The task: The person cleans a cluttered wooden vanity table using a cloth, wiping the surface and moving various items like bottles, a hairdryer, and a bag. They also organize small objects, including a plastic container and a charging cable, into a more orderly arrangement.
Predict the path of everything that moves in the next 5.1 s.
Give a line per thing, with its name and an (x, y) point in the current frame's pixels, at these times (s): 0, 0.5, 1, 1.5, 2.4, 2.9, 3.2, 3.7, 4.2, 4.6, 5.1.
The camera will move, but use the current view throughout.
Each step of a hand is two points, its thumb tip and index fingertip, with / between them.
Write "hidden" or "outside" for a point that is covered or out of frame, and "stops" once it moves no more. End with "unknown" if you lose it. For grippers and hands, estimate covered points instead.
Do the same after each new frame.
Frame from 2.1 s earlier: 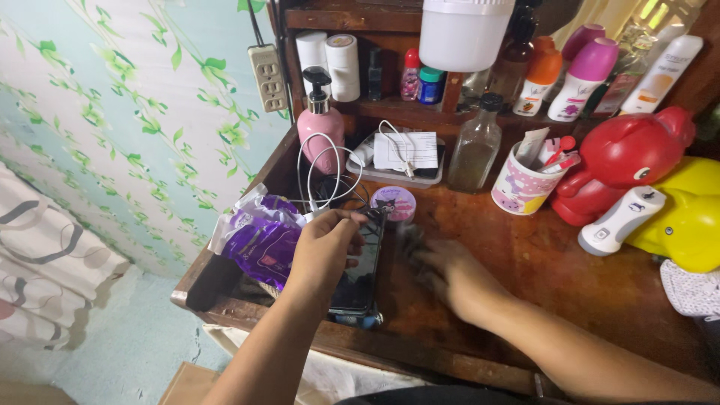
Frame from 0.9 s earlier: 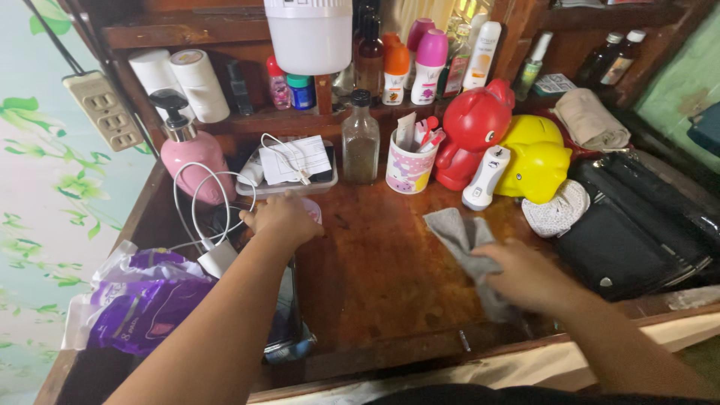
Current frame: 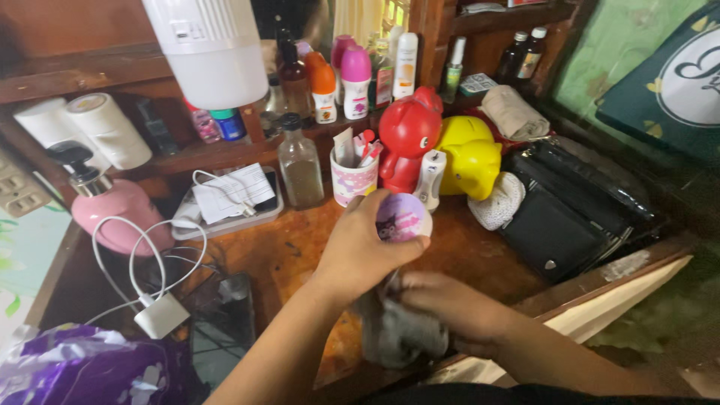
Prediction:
gray cleaning cloth: (399, 330) (438, 314) (429, 268) (331, 243) (289, 338) (339, 359) (366, 355) (374, 344) (342, 238) (273, 286) (340, 250)
round lilac cartoon container: (403, 219) (416, 209) (398, 212) stops
black smartphone: (222, 332) (222, 332) (222, 332) (252, 316) (294, 215) (449, 250) (479, 260) (455, 266) stops
left hand: (424, 242)/(393, 191) (425, 228)/(412, 191) (331, 255)/(307, 249) (275, 325)/(209, 311) (323, 240)/(279, 186) (443, 279)/(452, 229) (459, 287)/(475, 242) (473, 230)/(462, 190) (222, 257)/(226, 254) (203, 302)/(204, 296) (209, 309)/(208, 303)
right hand: (400, 288)/(382, 291) (435, 290)/(402, 285) (429, 266)/(415, 246) (331, 228)/(317, 228) (261, 319)/(249, 304) (311, 347)/(291, 337) (338, 343)/(315, 328) (352, 332)/(324, 313) (332, 224)/(323, 210) (310, 308)/(287, 297) (326, 244)/(319, 228)

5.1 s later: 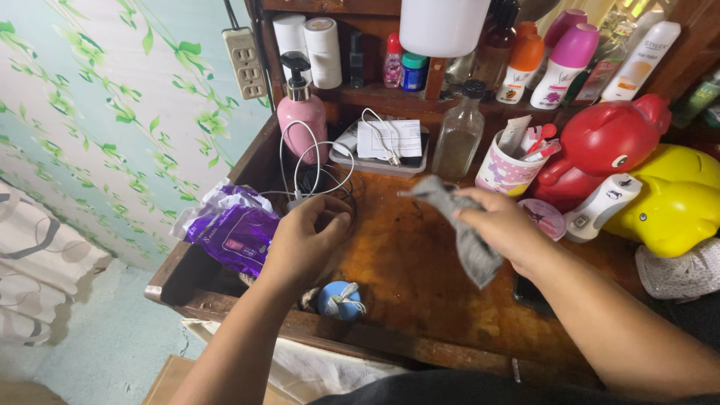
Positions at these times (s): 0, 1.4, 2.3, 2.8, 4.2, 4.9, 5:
gray cleaning cloth: (464, 227) (439, 202) (552, 228) (615, 245) (355, 110) (333, 96) (340, 94)
clear plastic tray of small items: (380, 151) (380, 151) (436, 242) (486, 260) (492, 279) stops
short white USB cable: (381, 135) (381, 135) (422, 227) (476, 249) (461, 278) stops
folded white printed paper: (389, 138) (389, 138) (439, 239) (491, 261) (482, 294) stops
left hand: (344, 219)/(344, 214) (375, 160)/(381, 167) (400, 236)/(408, 251) (455, 255)/(456, 269) (407, 203)/(400, 222) (363, 166)/(364, 184) (362, 161)/(366, 180)
right hand: (454, 215)/(451, 198) (440, 254)/(415, 239) (597, 221)/(558, 209) (640, 231)/(600, 200) (397, 143)/(400, 137) (384, 140)/(368, 126) (381, 140)/(380, 123)

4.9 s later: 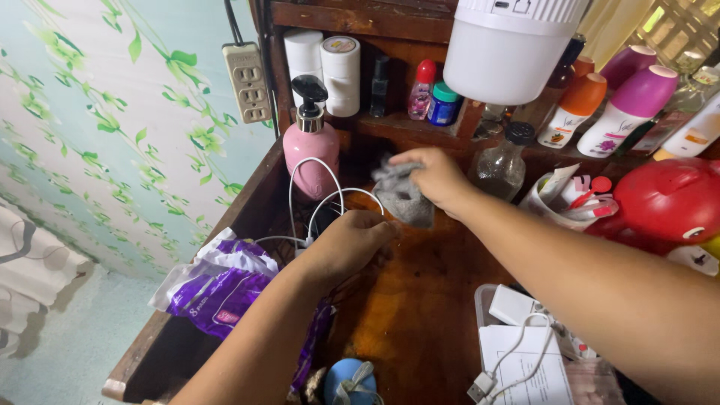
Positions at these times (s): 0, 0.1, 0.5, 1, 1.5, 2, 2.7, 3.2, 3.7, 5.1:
gray cleaning cloth: (403, 195) (409, 190) (376, 193) (417, 239) (430, 273) stops
purple sanitary pad pack: (225, 292) (225, 292) (225, 292) (225, 292) (225, 292) (262, 301) (369, 225) (494, 195) (498, 199) (498, 199)
left hand: (397, 228)/(394, 247) (396, 223)/(397, 243) (409, 234)/(410, 254) (382, 214)/(395, 222) (282, 199)/(272, 192) (196, 316)/(162, 302) (200, 282)/(202, 258) (256, 270)/(263, 264) (288, 219)/(271, 207) (261, 254)/(264, 247)
right hand: (413, 180)/(393, 162) (409, 181)/(407, 159) (384, 215)/(375, 187) (392, 212)/(375, 206) (399, 230)/(395, 208) (332, 278)/(321, 262) (408, 264)/(403, 248) (491, 238)/(560, 197) (382, 256)/(375, 246) (293, 235)/(295, 236)

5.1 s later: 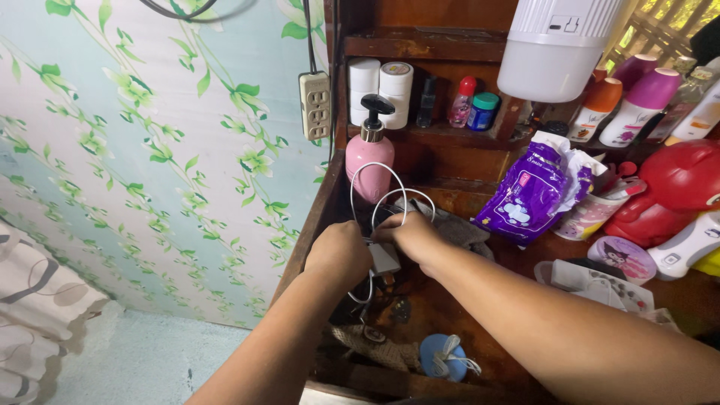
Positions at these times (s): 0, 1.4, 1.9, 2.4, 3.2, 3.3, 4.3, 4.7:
white charger with cable: (382, 258) (584, 206) outside outside outside outside outside outside
left hand: (356, 251)/(355, 246) (594, 199)/(571, 197) outside outside outside outside outside outside
right hand: (375, 235)/(374, 237) (706, 228)/(690, 223) outside outside outside outside outside outside

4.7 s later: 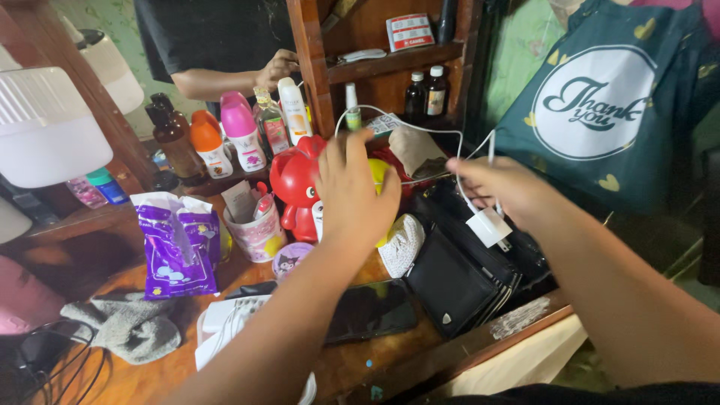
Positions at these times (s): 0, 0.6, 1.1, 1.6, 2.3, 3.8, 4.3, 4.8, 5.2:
gray cleaning cloth: (129, 326) (129, 326) (129, 326) (129, 326) outside (104, 349) stops
white charger with cable: (488, 227) (255, 211) stops
small round blue gadget: outside outside outside outside outside outside outside (80, 404) outside
short white USB cable: (234, 328) (234, 328) (234, 328) (234, 328) (234, 328) (234, 328) outside (259, 315) (265, 319)
left hand: (391, 173)/(367, 131) (306, 256)/(296, 229) (161, 336)/(159, 342) outside outside outside outside outside outside/(32, 404)
right hand: (453, 163)/(458, 178) (465, 183)/(458, 185) (242, 336)/(240, 333) (98, 367)/(101, 359) outside outside/(67, 397) outside (205, 340)/(220, 339) (212, 319)/(226, 297)

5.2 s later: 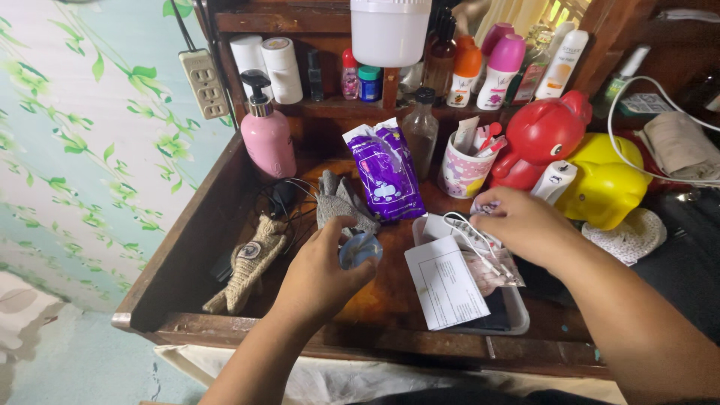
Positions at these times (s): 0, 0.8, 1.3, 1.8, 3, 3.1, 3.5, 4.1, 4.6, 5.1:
gray cleaning cloth: (341, 202) (341, 202) (341, 202) (341, 202) (341, 202) (341, 202) (341, 202) (341, 202) (331, 220) (340, 201)
small round blue gadget: (360, 251) (358, 267) (408, 229) (479, 186) (486, 100) (483, 113) (472, 137) hidden hidden hidden
short white USB cable: (478, 242) (534, 262) (534, 262) (534, 262) (534, 262) (534, 262) (534, 262) hidden hidden hidden
folded white printed paper: (446, 282) (430, 291) (484, 277) (477, 291) stops
left hand: (374, 265)/(352, 224) (365, 282)/(352, 244) (421, 248)/(404, 203) (477, 186)/(450, 152) (487, 159)/(480, 151) (489, 162)/(482, 146) (491, 167)/(478, 142) (381, 191)/(376, 186) (278, 220)/(248, 201) (240, 240)/(230, 227)
right hand: (473, 221)/(480, 208) (410, 297)/(390, 249) (441, 234)/(440, 206) (494, 199)/(481, 171) (495, 102)/(500, 86) (490, 116)/(490, 100) (486, 130)/(477, 131) (420, 143)/(414, 140) (315, 211)/(321, 187) (327, 180)/(321, 182)

